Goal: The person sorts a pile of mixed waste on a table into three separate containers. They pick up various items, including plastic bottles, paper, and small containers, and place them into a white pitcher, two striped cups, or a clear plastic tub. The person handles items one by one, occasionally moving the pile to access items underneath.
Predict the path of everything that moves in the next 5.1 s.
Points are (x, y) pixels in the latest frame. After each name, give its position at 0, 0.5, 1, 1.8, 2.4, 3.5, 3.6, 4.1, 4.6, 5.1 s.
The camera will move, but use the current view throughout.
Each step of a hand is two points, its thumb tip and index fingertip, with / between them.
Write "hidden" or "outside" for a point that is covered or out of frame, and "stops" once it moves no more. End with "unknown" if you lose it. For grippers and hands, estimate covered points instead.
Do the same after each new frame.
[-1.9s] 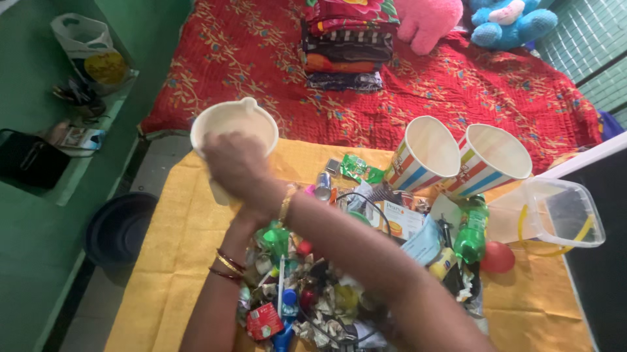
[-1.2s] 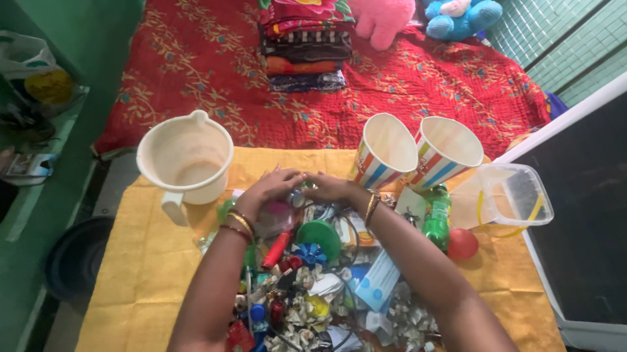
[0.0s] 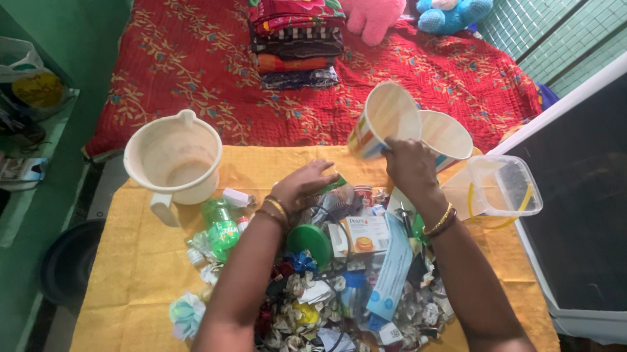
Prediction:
wide striped paper cup: (385, 121) (285, 135) (259, 148) (259, 156) (259, 156) (269, 146) (275, 143) (275, 143) (260, 145) (260, 140)
narrow striped paper cup: (444, 142) (444, 142) (444, 142) (444, 142) (444, 142) (337, 145) (336, 145) (343, 138) (343, 138) (338, 144)
green wrapper: (331, 185) (328, 186) (325, 186) (319, 197) (330, 197) hidden hidden hidden hidden hidden
left hand: (337, 177)/(331, 162) (352, 196)/(352, 192) (327, 200)/(320, 193) (324, 219)/(315, 215) (323, 210)/(318, 206) (285, 173)/(273, 157) (283, 161)/(269, 144) (254, 129)/(261, 116) (231, 135)/(226, 127) (289, 149)/(274, 137)
right hand: (382, 154)/(385, 148) (305, 154)/(307, 151) (285, 165)/(285, 163) (327, 183)/(327, 174) (353, 207)/(349, 199) (331, 167)/(338, 156) (328, 161)/(335, 147) (297, 148)/(295, 148) (299, 146)/(290, 137) (365, 132)/(375, 119)

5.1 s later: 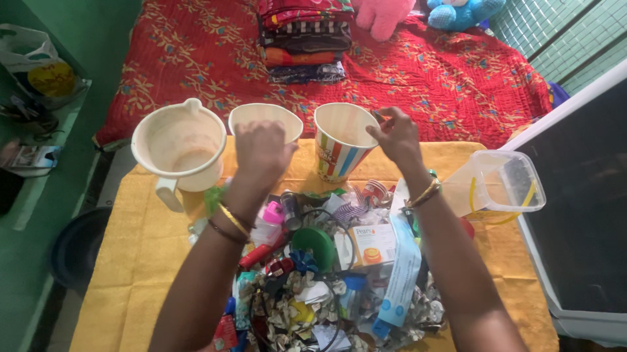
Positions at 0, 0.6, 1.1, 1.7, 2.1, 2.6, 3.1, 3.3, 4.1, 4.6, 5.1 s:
clear plastic tub: (494, 185) (494, 185) (494, 185) (494, 185) (504, 186) (471, 141) (474, 154) (474, 154) (474, 154) (474, 154) (460, 154)
red ball: (466, 230) (466, 230) (466, 230) (466, 230) (466, 230) (466, 230) (519, 278) (507, 275) (533, 266) (487, 134) (475, 153)
green bottle with cap and yellow label: (434, 197) (434, 197) (434, 197) (434, 197) (434, 197) (451, 228) (455, 234) stops
left hand: (294, 144)/(279, 133) (325, 162)/(335, 135) (338, 162)/(324, 136) (369, 194)/(376, 157) (432, 188)/(423, 171) (453, 230)/(448, 197) (446, 218)/(438, 188) (449, 218)/(444, 188) (211, 257)/(193, 236) (342, 245)/(338, 205) (393, 236)/(393, 197)
right hand: (370, 128)/(381, 115) (367, 128)/(371, 127) (363, 126)/(369, 115) (470, 209)/(495, 169) (503, 208)/(512, 196) (465, 157)/(472, 162) (494, 274)/(520, 263) (480, 278)/(507, 264) (503, 268)/(529, 248) (441, 138)/(470, 119) (444, 145)/(444, 141)

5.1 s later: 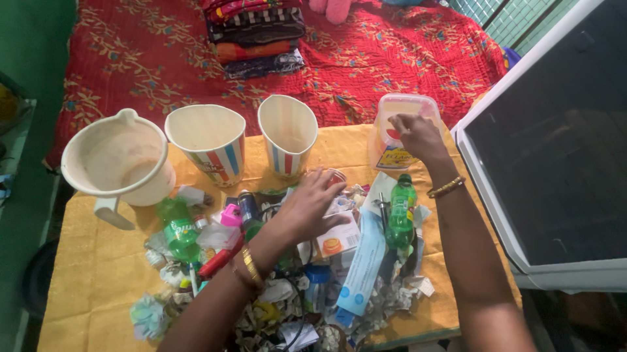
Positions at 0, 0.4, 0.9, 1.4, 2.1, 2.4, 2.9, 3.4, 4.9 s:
clear plastic tub: (404, 132) (396, 131) (380, 131) stops
green bottle with cap and yellow label: (401, 212) (401, 212) (401, 212) (414, 210) (404, 107) (395, 116) stops
green plastic funnel: (256, 234) (256, 234) (256, 234) (256, 234) (256, 234) (256, 234) (256, 234) (256, 234) (273, 245)
left hand: (346, 222)/(343, 184) (359, 208)/(355, 170) (325, 220)/(328, 190) (339, 233)/(338, 200) (336, 235)/(333, 204) (337, 234)/(334, 203) (338, 232)/(338, 204) (292, 228)/(296, 204) (267, 231)/(276, 209)
right hand: (392, 125)/(393, 121) (387, 154)/(387, 150) (372, 155)/(376, 126) (406, 195)/(443, 177) (390, 113)/(419, 89) (392, 114)/(416, 91) (393, 200)/(403, 183) (383, 222)/(390, 204) (360, 188)/(374, 166)

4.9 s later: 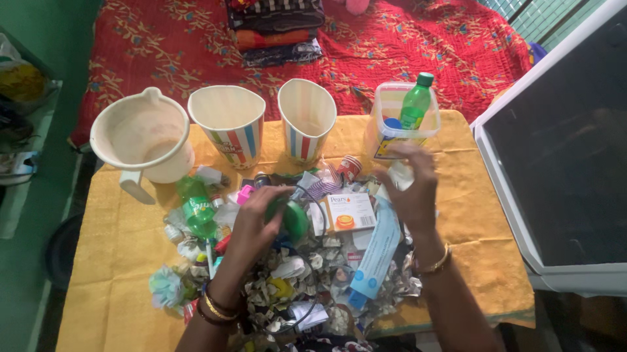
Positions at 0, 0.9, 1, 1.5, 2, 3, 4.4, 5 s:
green plastic funnel: (289, 219) (408, 98) (399, 104) (397, 119) stops
blue ribbon bow: (284, 241) (284, 241) (284, 241) (284, 241) (273, 230) (386, 119) stops
dark blue spray bottle: (262, 182) (262, 182) (262, 182) (262, 182) (262, 182) (263, 191) (349, 193) (402, 97)
left hand: (282, 209)/(291, 188) (295, 205)/(285, 171) (296, 207)/(287, 172) (262, 204)/(260, 186) (259, 227)/(261, 213) (261, 199)/(262, 189) (260, 212)/(266, 194) (271, 220)/(277, 210)
right hand: (374, 172)/(389, 150) (419, 100)/(424, 93) (411, 106)/(418, 96) (329, 198)/(328, 189) (288, 238)/(281, 226) (365, 174)/(366, 167) (363, 209)/(369, 186) (407, 102)/(428, 89)

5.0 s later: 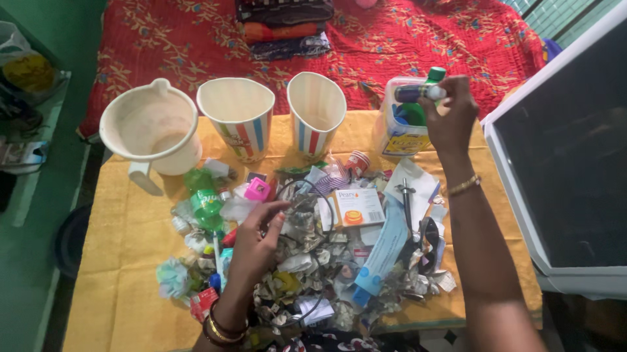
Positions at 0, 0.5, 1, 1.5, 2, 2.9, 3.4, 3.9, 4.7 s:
dark blue spray bottle: (418, 94) (398, 93) stops
pink plastic cap: (258, 190) (262, 190) (260, 183) (349, 179) (408, 111) (403, 115) stops
small translucent plastic container: (239, 208) (239, 208) (239, 208) (239, 208) (253, 200) (302, 196) (428, 104) hidden hidden
left hand: (281, 216)/(287, 206) (257, 198)/(261, 185) (274, 186)/(263, 175) (320, 203)/(303, 171) (247, 187)/(241, 174) (298, 206)/(295, 186) (288, 200)/(267, 163) (252, 192)/(243, 169) (256, 186)/(257, 174)
right hand: (421, 99)/(443, 86) (409, 99)/(403, 71) (415, 105)/(416, 83) (355, 188)/(359, 169) (416, 114)/(419, 106) (312, 202)/(305, 185) (436, 111)/(440, 93) (410, 117)/(403, 101) (381, 149)/(379, 138)

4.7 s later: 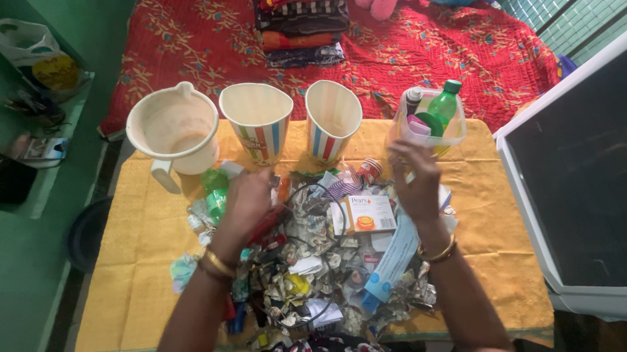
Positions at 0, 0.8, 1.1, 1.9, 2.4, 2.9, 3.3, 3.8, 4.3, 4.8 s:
small clear plastic piece: hidden (331, 196) (386, 163) (458, 126) hidden hidden hidden hidden hidden hidden
Pears soap box: (370, 213) (370, 213) (370, 213) (370, 213) (370, 213) (370, 213) (370, 213) (370, 213) (370, 213) (378, 203)
left hand: (268, 188)/(269, 176) (326, 206)/(333, 182) (321, 207)/(320, 178) (283, 208)/(279, 185) (272, 220)/(270, 216) (283, 217)/(286, 209) (308, 222)/(310, 215) (324, 236)/(317, 209) (262, 218)/(259, 198) (290, 248)/(288, 236)
right hand: (393, 157)/(392, 147) (339, 209)/(336, 180) (389, 171)/(399, 155) (453, 126)/(465, 116) (433, 157)/(440, 146) (402, 195)/(403, 187) (335, 233)/(333, 213) (393, 192)/(398, 185) (434, 154)/(437, 145) (387, 230)/(399, 184)

